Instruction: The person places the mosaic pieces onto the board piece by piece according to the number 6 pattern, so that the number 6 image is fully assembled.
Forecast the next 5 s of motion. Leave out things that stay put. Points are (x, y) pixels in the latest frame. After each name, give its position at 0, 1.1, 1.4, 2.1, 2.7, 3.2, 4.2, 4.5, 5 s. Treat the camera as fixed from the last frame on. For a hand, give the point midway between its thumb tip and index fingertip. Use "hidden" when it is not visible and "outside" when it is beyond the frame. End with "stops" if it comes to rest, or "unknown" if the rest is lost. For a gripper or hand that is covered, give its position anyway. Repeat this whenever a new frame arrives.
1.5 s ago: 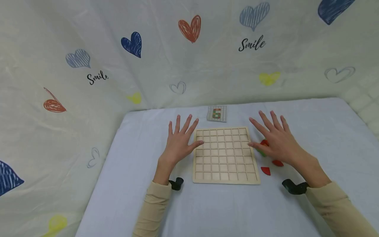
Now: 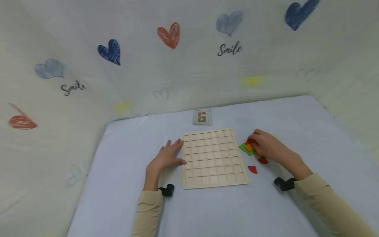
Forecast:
red quarter-circle mosaic piece: hidden (249, 136) (242, 136) (228, 138) (221, 138) (214, 140) stops

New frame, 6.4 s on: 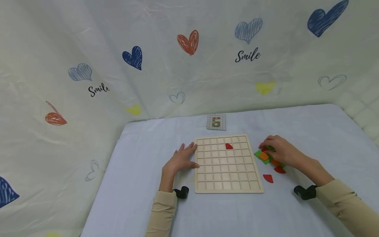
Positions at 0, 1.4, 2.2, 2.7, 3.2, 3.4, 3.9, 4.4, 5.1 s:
orange square mosaic piece: (264, 156) (263, 156) (264, 155) (262, 151) (250, 150) (246, 150) (236, 147) (229, 146) (221, 146)
right hand: (268, 153) (266, 157) (267, 157) (264, 152) (255, 150) (251, 149) (242, 148) (234, 146) (227, 147)

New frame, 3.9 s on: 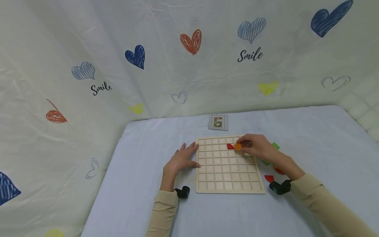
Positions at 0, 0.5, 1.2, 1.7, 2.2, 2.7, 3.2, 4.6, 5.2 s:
orange square mosaic piece: (238, 147) (231, 146) (223, 146) stops
right hand: (244, 148) (236, 147) (229, 147) (230, 147) (245, 149) (261, 155) (263, 157) (261, 152) (256, 151)

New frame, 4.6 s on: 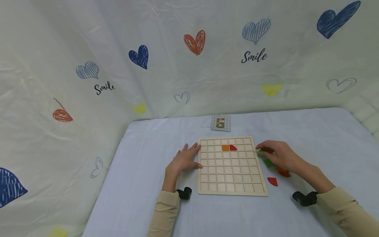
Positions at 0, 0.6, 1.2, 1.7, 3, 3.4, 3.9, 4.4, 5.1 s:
green square mosaic piece: (261, 153) (254, 153) (246, 150) (238, 148) (220, 147) stops
right hand: (264, 154) (259, 153) (252, 150) (245, 148) (226, 148) stops

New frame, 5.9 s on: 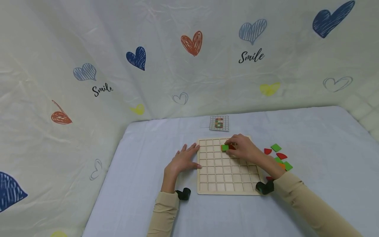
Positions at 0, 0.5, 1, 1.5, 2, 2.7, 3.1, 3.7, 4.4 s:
green square mosaic piece: (224, 148) (226, 149) (224, 151) (220, 155) stops
right hand: (231, 149) (232, 150) (230, 152) (226, 155) (223, 156) (232, 154) (249, 153) (265, 151) (269, 153)

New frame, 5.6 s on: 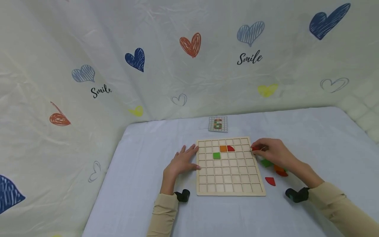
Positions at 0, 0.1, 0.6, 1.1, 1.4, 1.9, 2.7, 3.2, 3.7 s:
red quarter-circle mosaic piece: (256, 149) (254, 148) (242, 151) (231, 150) (225, 150) (217, 149) stops
right hand: (258, 152) (256, 152) (246, 151) (237, 150) (231, 150) (222, 148) (220, 149) (220, 149) (230, 148)

